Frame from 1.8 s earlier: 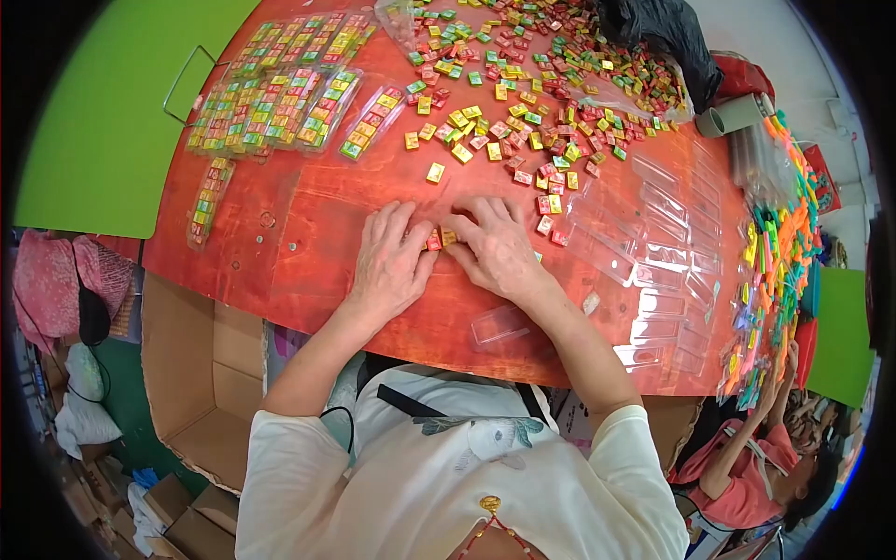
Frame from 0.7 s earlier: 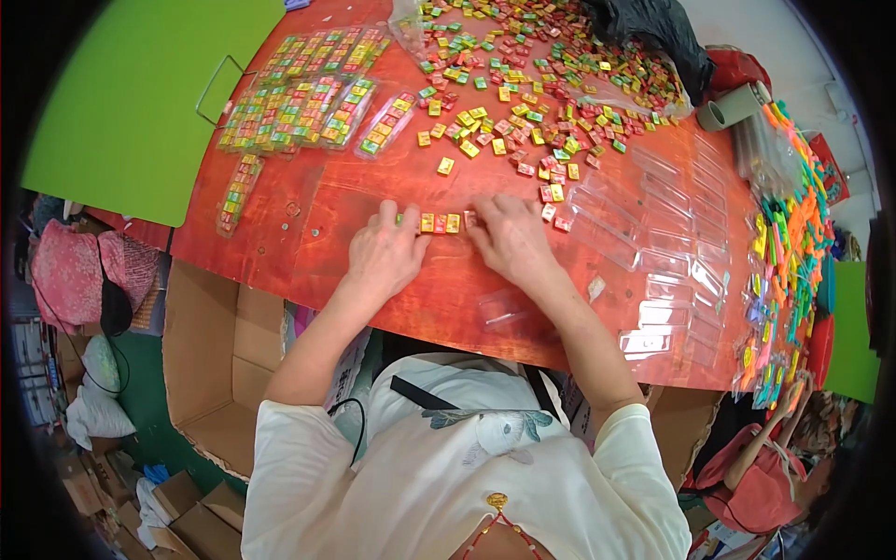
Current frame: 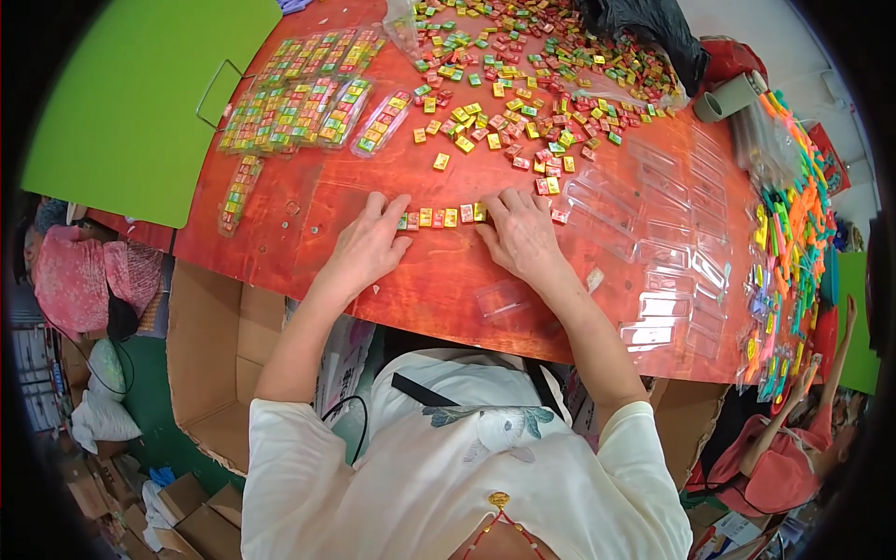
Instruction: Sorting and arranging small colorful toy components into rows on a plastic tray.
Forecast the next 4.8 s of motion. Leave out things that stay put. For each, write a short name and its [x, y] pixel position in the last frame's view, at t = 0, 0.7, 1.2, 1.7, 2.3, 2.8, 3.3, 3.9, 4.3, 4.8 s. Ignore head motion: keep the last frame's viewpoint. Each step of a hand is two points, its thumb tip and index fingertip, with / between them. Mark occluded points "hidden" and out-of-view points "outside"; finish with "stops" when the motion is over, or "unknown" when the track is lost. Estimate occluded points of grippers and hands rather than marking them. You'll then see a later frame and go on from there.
clear plastic tray: [510, 295] [510, 295] [510, 295] [518, 285] [511, 285] [517, 276] [471, 267] [269, 191] stops
clear plastic tray: hidden hidden hidden hidden hidden hidden hidden hidden [589, 226] [582, 244]
row of colorful toy blocks: [440, 217] [487, 266] [525, 294] [519, 288] [512, 285] [517, 276] [470, 268] [269, 191] stops
left hand: [404, 237]/[404, 199] [467, 276]/[472, 252] [486, 312]/[490, 271] [495, 309]/[498, 262] [478, 306]/[465, 252] [477, 301]/[470, 247] [461, 289]/[469, 256] [290, 214]/[275, 189] [519, 246]/[540, 209] [544, 210]/[562, 176]
right hand: [483, 227]/[489, 207] [511, 263]/[512, 250] [558, 285]/[556, 263] [546, 288]/[546, 270] [517, 327]/[515, 300] [495, 311]/[487, 282] [545, 303]/[540, 283] [542, 296]/[543, 273] [588, 229]/[605, 201] [582, 224]/[595, 203]

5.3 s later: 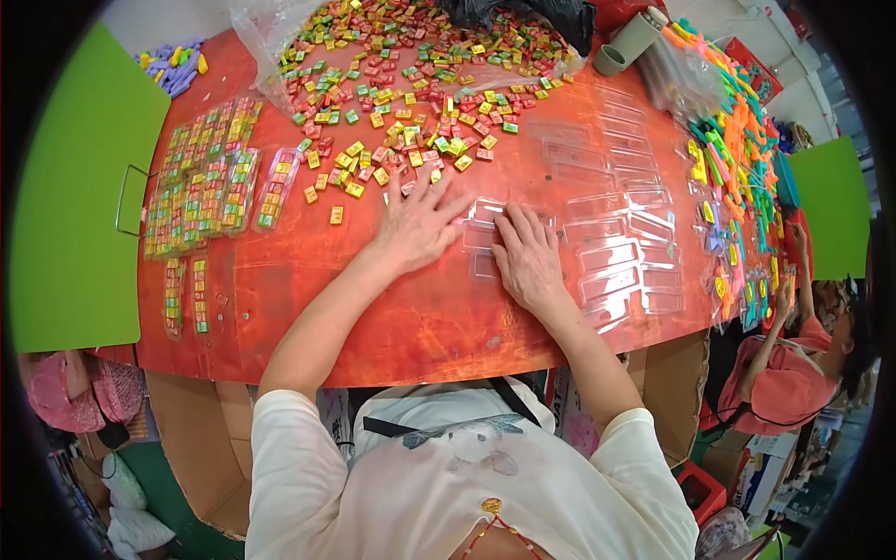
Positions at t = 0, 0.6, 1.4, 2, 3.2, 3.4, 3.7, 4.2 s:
clear plastic tray: [501, 214] [419, 274] [407, 277] stops
clear plastic tray: [501, 239] [415, 307] stops
clear plastic tray: [504, 267] [431, 336] stops
left hand: [461, 229]/[467, 192] [407, 197]/[407, 157] [352, 225]/[346, 197] [361, 240]/[350, 230] [317, 207]/[314, 193] [331, 234]/[325, 213] [333, 255]/[326, 216] [341, 249]/[335, 229]
right hand: [498, 248]/[501, 217] [408, 315]/[403, 274] [410, 219]/[409, 198] [410, 220]/[406, 210] [434, 235]/[433, 217] [417, 242]/[406, 220] [386, 241]/[381, 219] [392, 242]/[385, 207]

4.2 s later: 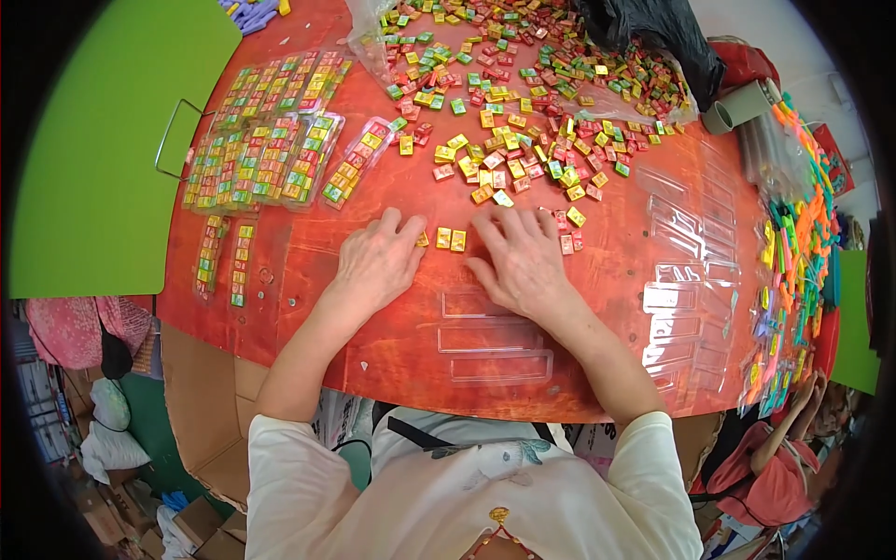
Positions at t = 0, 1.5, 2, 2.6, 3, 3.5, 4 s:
left hand: [417, 250]/[415, 226] [426, 265]/[420, 239] [456, 261]/[457, 227] [468, 257]/[459, 231] [489, 250]/[483, 224] [443, 265]/[446, 211] [439, 267]/[442, 229]
right hand: [478, 259]/[481, 220] [452, 188]/[448, 176] [494, 256]/[477, 245] [505, 220]/[506, 201] [522, 220]/[513, 204] [519, 260]/[524, 238] [482, 259]/[477, 229]

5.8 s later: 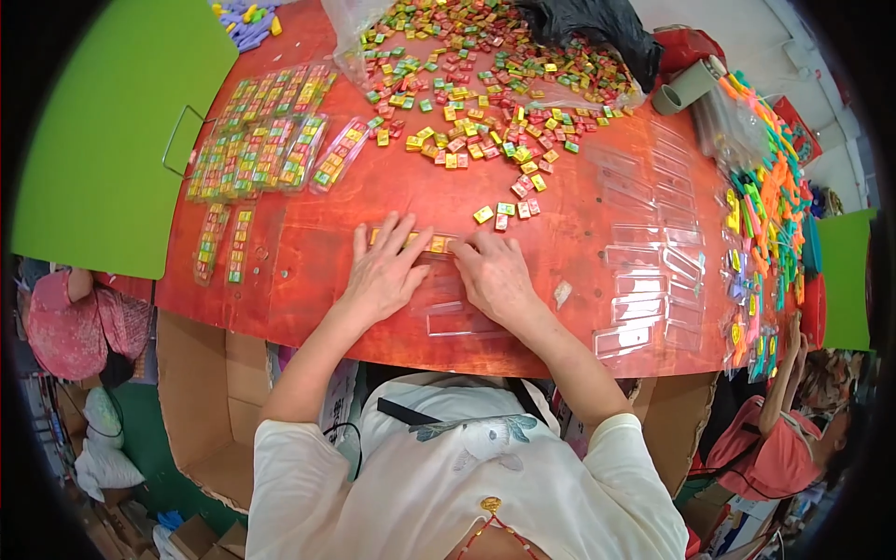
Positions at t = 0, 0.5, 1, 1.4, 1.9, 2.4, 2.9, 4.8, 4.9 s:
clear plastic tray: [417, 242] [377, 236] stops
row of colorful toy blocks: [417, 242] [378, 235] stops
left hand: [425, 269]/[425, 229] [474, 225]/[476, 207] [482, 235]/[485, 212] [487, 239]/[493, 213] [492, 235]/[487, 213] [511, 199]/[499, 180] [472, 190]/[463, 181] [497, 240]/[506, 202] [534, 237]/[546, 206]
right hand: [464, 264]/[455, 247] [516, 231]/[516, 219] [508, 223]/[514, 215] [537, 225]/[538, 210] [526, 231]/[526, 211] [537, 208]/[535, 194] [558, 211]/[552, 196] [570, 231]/[576, 210] [581, 234]/[585, 214]

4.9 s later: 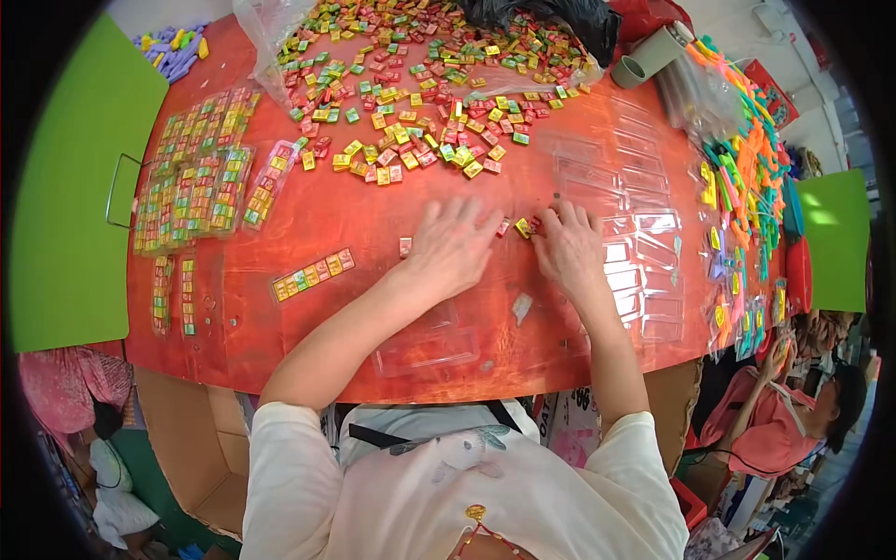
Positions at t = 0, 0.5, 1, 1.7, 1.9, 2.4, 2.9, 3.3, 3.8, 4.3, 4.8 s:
clear plastic tray: [312, 276] [312, 276] [312, 276] [282, 277] stops
row of colorful toy blocks: [312, 276] [312, 276] [312, 276] [277, 279] stops
row of colorful toy blocks: [457, 237] [470, 232] [443, 237] [445, 239] [444, 235] [440, 247] [438, 246] [409, 310] [401, 319] [407, 310] [408, 316]
left hand: [486, 247]/[495, 212] [474, 255]/[479, 225] [406, 265]/[409, 212] [370, 269]/[365, 213] [394, 272]/[392, 218] [416, 264]/[417, 224] [428, 257]/[429, 234] [400, 315]/[402, 293] [376, 336]/[362, 289] [400, 331]/[383, 277] [403, 331]/[390, 280]
right hand: [538, 235]/[541, 213] [521, 240]/[522, 228] [489, 250]/[493, 214] [491, 241]/[489, 210] [490, 240]/[486, 205] [455, 260]/[441, 226] [468, 250]/[455, 225] [448, 299]/[432, 284] [464, 309]/[452, 278] [458, 297]/[456, 281] [446, 316]/[429, 293]

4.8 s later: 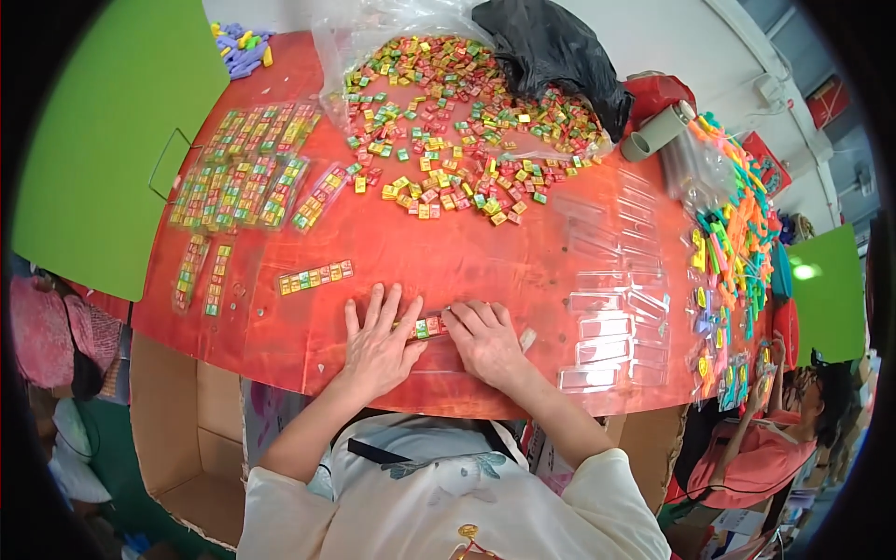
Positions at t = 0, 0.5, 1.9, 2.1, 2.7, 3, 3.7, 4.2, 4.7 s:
clear plastic tray: [315, 277] [315, 277] [315, 277] [315, 277] [304, 284] [226, 259] [214, 273] stops
clear plastic tray: [433, 326] [425, 317] [411, 303] [388, 289] [306, 282] [226, 257] [217, 272] stops
clear plastic tray: [445, 360] [445, 360] [445, 360] [445, 360] [445, 360] [445, 360] [444, 283] stops
row of colorful toy blocks: [315, 277] [315, 277] [315, 277] [315, 277] [304, 284] [226, 259] [214, 273] stops
row of colorful toy blocks: [433, 326] [423, 317] [415, 302] [391, 289] [309, 281] [226, 257] [217, 272] stops
handful of colorful toy blocks: hidden hidden hidden hidden hidden hidden [427, 205] [445, 237] [441, 238]
left hand: [419, 346]/[415, 298] [390, 331]/[387, 289] [426, 322]/[434, 285] [398, 311]/[407, 270] [325, 292]/[324, 255] [246, 268]/[230, 238] [401, 246]/[409, 209] [421, 248]/[435, 209] [407, 250]/[403, 238]
right hand: [460, 337]/[449, 313] [449, 330]/[435, 307] [460, 317]/[454, 288] [466, 316]/[460, 286] [485, 314]/[478, 291] [489, 317]/[484, 294] [459, 302]/[452, 266] [479, 259]/[477, 229] [464, 266]/[469, 244]

